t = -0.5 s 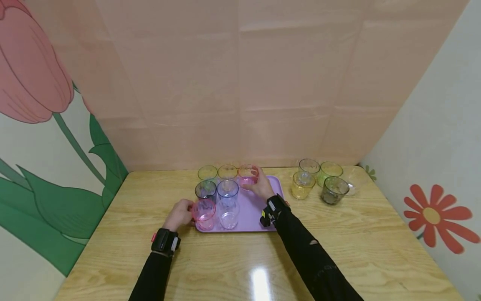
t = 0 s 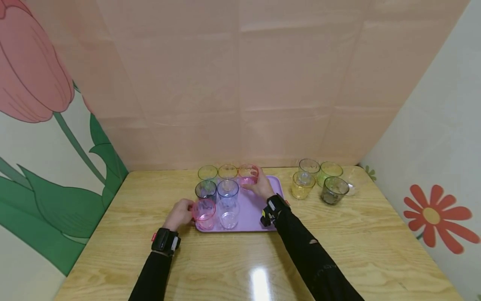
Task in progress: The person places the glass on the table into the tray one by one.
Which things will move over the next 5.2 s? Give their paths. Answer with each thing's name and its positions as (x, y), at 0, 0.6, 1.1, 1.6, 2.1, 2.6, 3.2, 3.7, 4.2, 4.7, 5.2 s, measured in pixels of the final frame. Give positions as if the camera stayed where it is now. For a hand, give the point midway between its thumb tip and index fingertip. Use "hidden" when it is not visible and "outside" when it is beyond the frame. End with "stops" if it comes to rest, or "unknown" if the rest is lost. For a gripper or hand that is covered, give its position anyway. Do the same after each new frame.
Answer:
right hand: (260, 176) (266, 176) (275, 176) (293, 173) (315, 171) (345, 179) (346, 185) (348, 186) (347, 186) (346, 178) (336, 175)

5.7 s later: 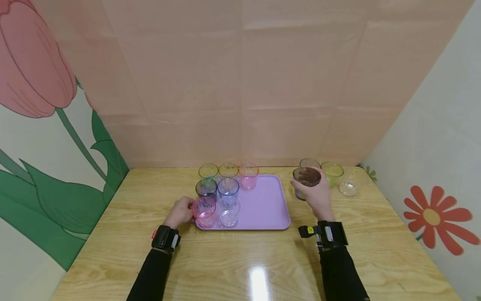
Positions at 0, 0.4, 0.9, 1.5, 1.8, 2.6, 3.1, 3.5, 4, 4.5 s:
dark smoky glass: (306, 183) (284, 181) (257, 185) (250, 190) stops
right hand: (312, 174) (290, 174) (263, 181) (260, 187) (259, 188) (261, 191) (262, 190) (270, 189) (285, 179) (310, 173)

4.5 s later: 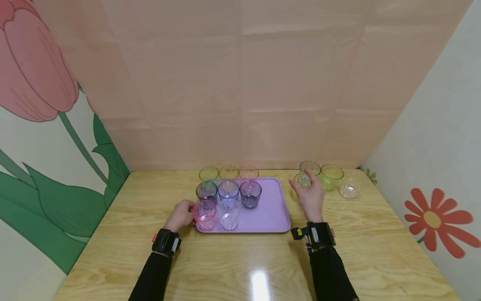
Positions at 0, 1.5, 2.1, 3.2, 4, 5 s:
amber glass: (303, 186) (303, 188) (301, 190) (278, 196) (267, 203) (261, 212)
right hand: (310, 175) (317, 184) (312, 184) (283, 193) (273, 203) (271, 213)

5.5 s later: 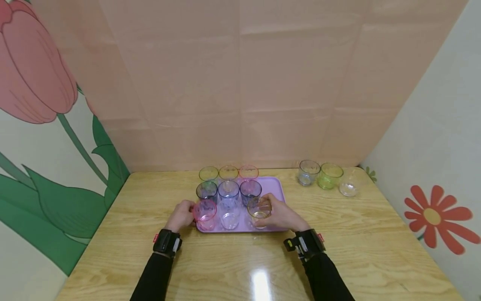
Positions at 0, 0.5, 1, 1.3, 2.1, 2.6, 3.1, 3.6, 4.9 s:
right hand: (270, 213) (269, 215) (267, 216) (265, 217) (272, 214) (284, 198) (310, 182) (336, 175) (369, 175)

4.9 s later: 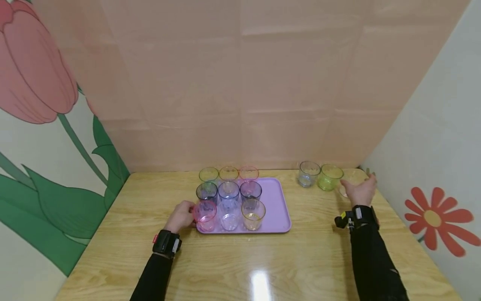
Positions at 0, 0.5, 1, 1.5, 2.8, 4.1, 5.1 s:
clear glass: (353, 184) (356, 184) (356, 182) (347, 177) (274, 178) (272, 179) (269, 177)
right hand: (370, 176) (370, 178) (367, 173) (354, 167) (281, 176) stops

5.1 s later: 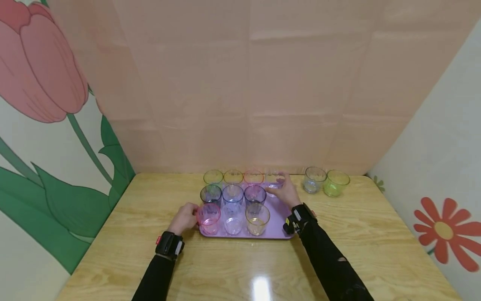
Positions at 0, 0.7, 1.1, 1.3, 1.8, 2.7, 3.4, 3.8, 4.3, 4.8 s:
right hand: (285, 181) (285, 181) (285, 181) (285, 182) (293, 184) (333, 164) (343, 173) (346, 177) (351, 180) (351, 181)

